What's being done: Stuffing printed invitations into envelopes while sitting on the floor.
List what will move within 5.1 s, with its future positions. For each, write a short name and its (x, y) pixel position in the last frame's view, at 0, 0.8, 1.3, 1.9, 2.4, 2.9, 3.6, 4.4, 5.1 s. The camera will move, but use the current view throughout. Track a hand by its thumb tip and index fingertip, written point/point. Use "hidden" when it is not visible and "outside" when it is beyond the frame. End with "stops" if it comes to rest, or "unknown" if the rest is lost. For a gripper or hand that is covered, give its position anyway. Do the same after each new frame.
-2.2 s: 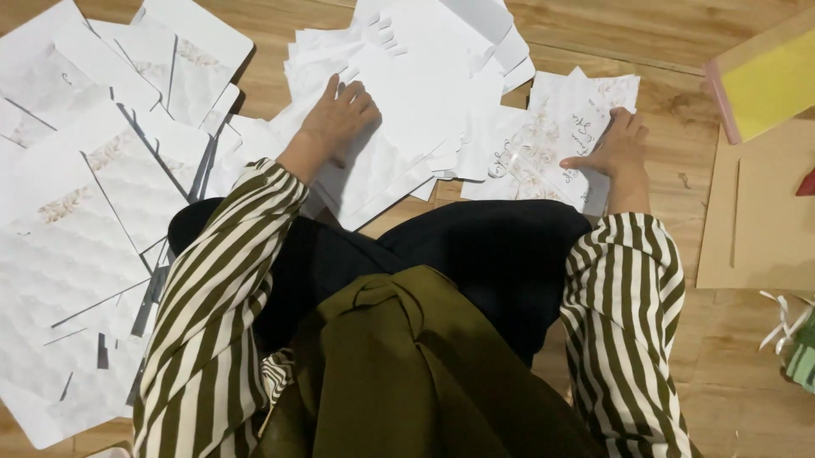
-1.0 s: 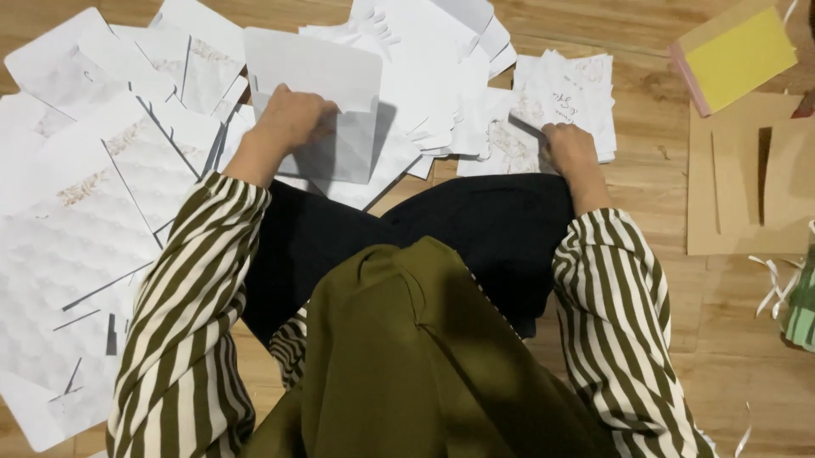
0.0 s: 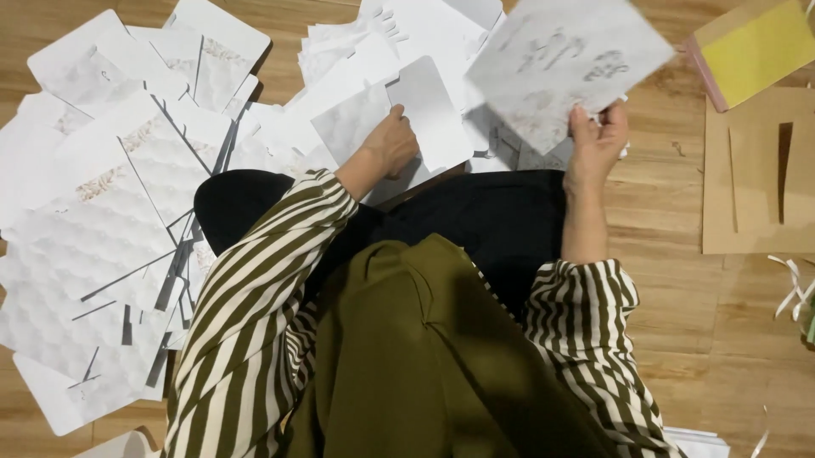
white patterned envelope: (388, 130) (372, 145) (384, 150) (384, 152) (385, 155) (389, 154) (392, 149) (393, 153) (401, 156)
floral printed invitation: (567, 66) (459, 133) (449, 143) (454, 144) (451, 144) (450, 146) (458, 138) (460, 146) (467, 151)
left hand: (396, 153)/(394, 147) (410, 161)/(406, 161) (418, 162)/(417, 164) (415, 161)/(416, 163) (418, 167)/(419, 169) (420, 164)/(421, 167) stops
right hand: (576, 106)/(598, 92) (501, 142)/(502, 128) (480, 139)/(486, 130) (480, 142)/(480, 137) (478, 141)/(479, 136) (473, 142)/(474, 139) (481, 135)/(484, 133) (480, 144)/(481, 145) (491, 151)/(493, 148)

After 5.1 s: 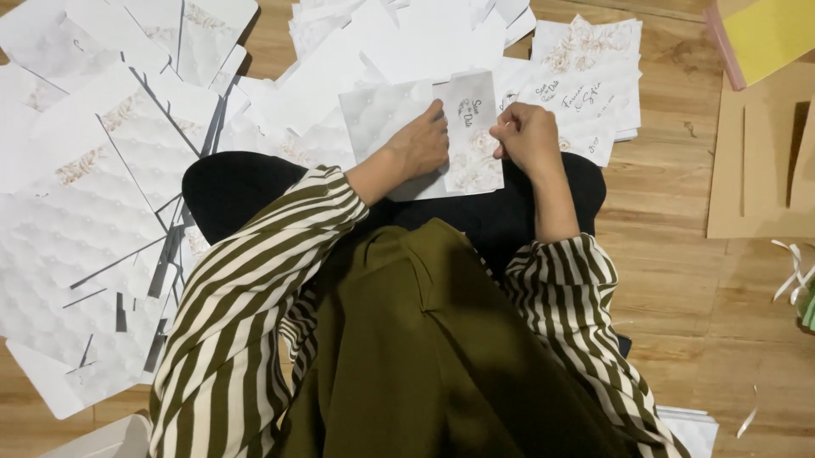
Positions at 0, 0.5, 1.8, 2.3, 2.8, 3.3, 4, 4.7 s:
white patterned envelope: (401, 137) (413, 142) (77, 168) stops
floral printed invitation: (471, 132) (456, 158) hidden hidden hidden hidden hidden hidden
white patterned envelope: hidden hidden (342, 126) (351, 120) (359, 114) (410, 41) (398, 86) (394, 81)
floral printed invitation: (576, 100) (576, 100) (576, 100) (576, 100) (576, 100) (576, 100) (565, 79) (567, 87)
left hand: (427, 146)/(427, 147) (439, 159)/(437, 162) (130, 156)/(60, 171) (351, 133)/(334, 103) (351, 119)/(336, 115) (397, 61)/(411, 59) (394, 131)/(404, 105) (395, 120)/(408, 95)
right hand: (496, 132)/(498, 130) (458, 149)/(462, 148) (445, 139)/(445, 145) (409, 138)/(408, 150) (415, 149)/(416, 154) (428, 178)/(430, 183) (559, 87)/(600, 17) (602, 59)/(607, 44)

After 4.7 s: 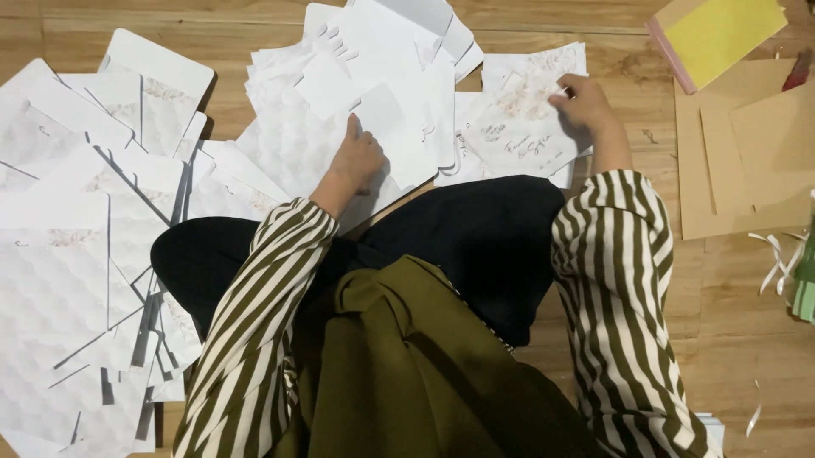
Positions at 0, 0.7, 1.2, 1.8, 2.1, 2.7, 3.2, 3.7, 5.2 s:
white patterned envelope: (353, 153) (355, 157) (351, 160) (326, 190) (329, 194) (359, 196) (365, 176) (367, 169) (73, 272)
floral printed invitation: (526, 130) (525, 108) (532, 99) (415, 151) (416, 160) (410, 181) hidden hidden hidden
floral printed invitation: hidden hidden hidden (517, 135) (517, 135) (517, 135) (517, 135) (517, 135) (564, 117)
left hand: (360, 186)/(371, 160) (361, 187)/(368, 163) (364, 176)/(368, 168) (360, 178)/(363, 178) (370, 182)/(373, 182) (392, 181)/(390, 181) (342, 144)/(261, 111) (326, 166)/(326, 151) (279, 195)/(328, 141)
right hand: (555, 101)/(558, 85) (525, 126)/(570, 79) (576, 91)/(580, 80) (454, 156)/(458, 148) (452, 149)/(458, 159) (411, 186)/(411, 182) (428, 162)/(422, 162) (412, 174)/(427, 179) (584, 154)/(594, 137)

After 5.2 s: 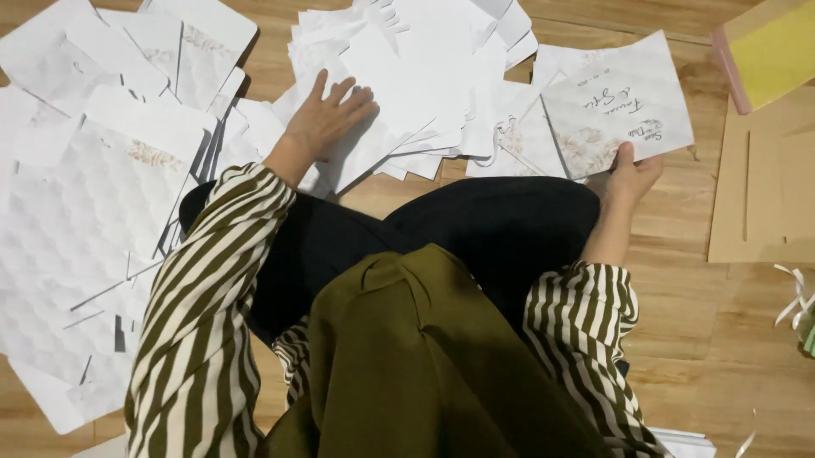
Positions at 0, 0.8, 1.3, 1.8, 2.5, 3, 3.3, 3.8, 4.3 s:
white patterned envelope: (337, 134) (375, 153) (387, 150) (383, 133) (146, 109) stops
floral printed invitation: (616, 107) (464, 139) (446, 150) (422, 148) hidden hidden hidden hidden hidden
white patterned envelope: hidden (363, 75) (363, 75) (363, 75) (363, 75) (373, 74) (384, 94) (378, 110) (378, 110)
floral printed invitation: hidden (575, 125) (575, 125) (575, 125) (562, 123) (632, 99) (600, 103) (560, 93) (560, 93)
left hand: (316, 147)/(373, 99) (405, 174)/(410, 178) (407, 171)/(410, 176) (397, 155)/(400, 160) (305, 136)/(321, 99) (373, 123)/(408, 102) (370, 150)/(399, 102) (282, 18)/outside (338, 176)/outside
right hand: (628, 149)/(642, 133) (497, 131)/(503, 128) (460, 137)/(465, 134) (461, 129)/(458, 126) (527, 172)/(560, 105) (633, 132)/(650, 117) (622, 133)/(648, 114) (724, 102)/(672, 6) (692, 152)/outside

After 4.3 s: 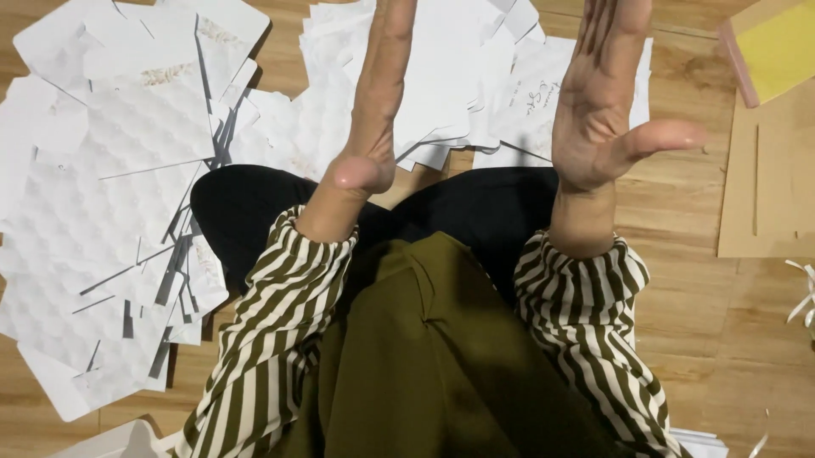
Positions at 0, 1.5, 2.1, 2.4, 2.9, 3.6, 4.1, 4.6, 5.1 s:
white patterned envelope: (334, 125) (354, 109) (358, 140) (376, 150) (414, 142) (112, 107) (97, 163) stops
floral printed invitation: (541, 99) (597, 83) (451, 117) (446, 135) hidden hidden hidden hidden hidden
floral printed invitation: (525, 128) (525, 128) (525, 128) (525, 128) (525, 128) (525, 128) (534, 126) (553, 113) (491, 115)
left hand: (335, 182)/(414, 0) (367, 137)/(369, 138) (409, 162)/(400, 165) (421, 172)/(421, 176) (452, 166)/(465, 160) (25, 132)/(43, 138) (326, 121)/(318, 75) (359, 151)/(359, 115) (437, 121)/(438, 107)
right hand: (691, 156)/outside (635, 107)/(644, 102) (512, 115)/(511, 103) (481, 140)/(483, 132) (468, 156)/(460, 147) (554, 138)/(580, 121) (540, 138)/(585, 120) (568, 116)/(582, 114) (513, 105)/(522, 94)

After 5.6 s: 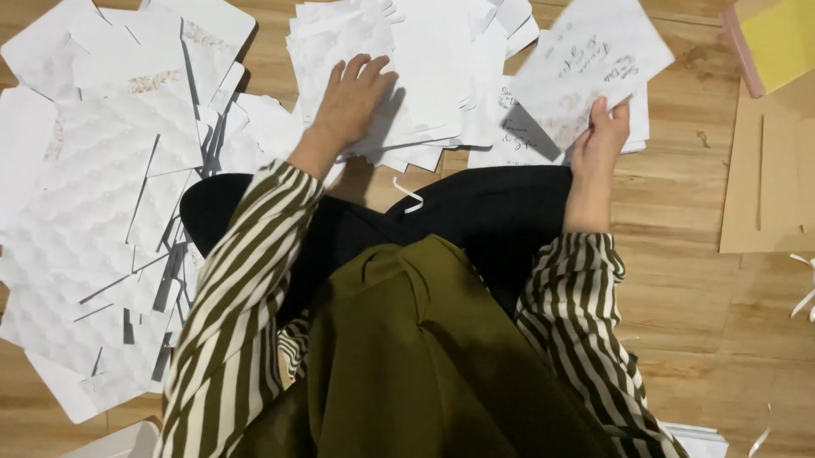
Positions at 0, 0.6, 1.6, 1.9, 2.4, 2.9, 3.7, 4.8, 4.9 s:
white patterned envelope: (369, 87) (378, 104) (317, 131) (351, 132) (361, 134) (373, 138) (392, 137) (430, 109) (417, 99)
floral printed invitation: (590, 70) (495, 81) (417, 114) (451, 120) (438, 131) (441, 134) (459, 135) (460, 122) (451, 115)
left hand: (360, 104)/(390, 77) (357, 131)/(365, 126) (360, 153)/(366, 152) (396, 157)/(396, 158) (403, 162)/(402, 164) (414, 161)/(411, 163) (423, 162)/(421, 164) (401, 132)/(395, 119) (386, 124)/(380, 109)
right hand: (600, 102)/(609, 83) (515, 115)/(520, 102) (470, 118)/(474, 119) (509, 126)/(515, 126) (474, 139)/(473, 149) (479, 140)/(480, 139) (489, 144)/(491, 142) (479, 122)/(482, 122) (480, 117)/(481, 119)

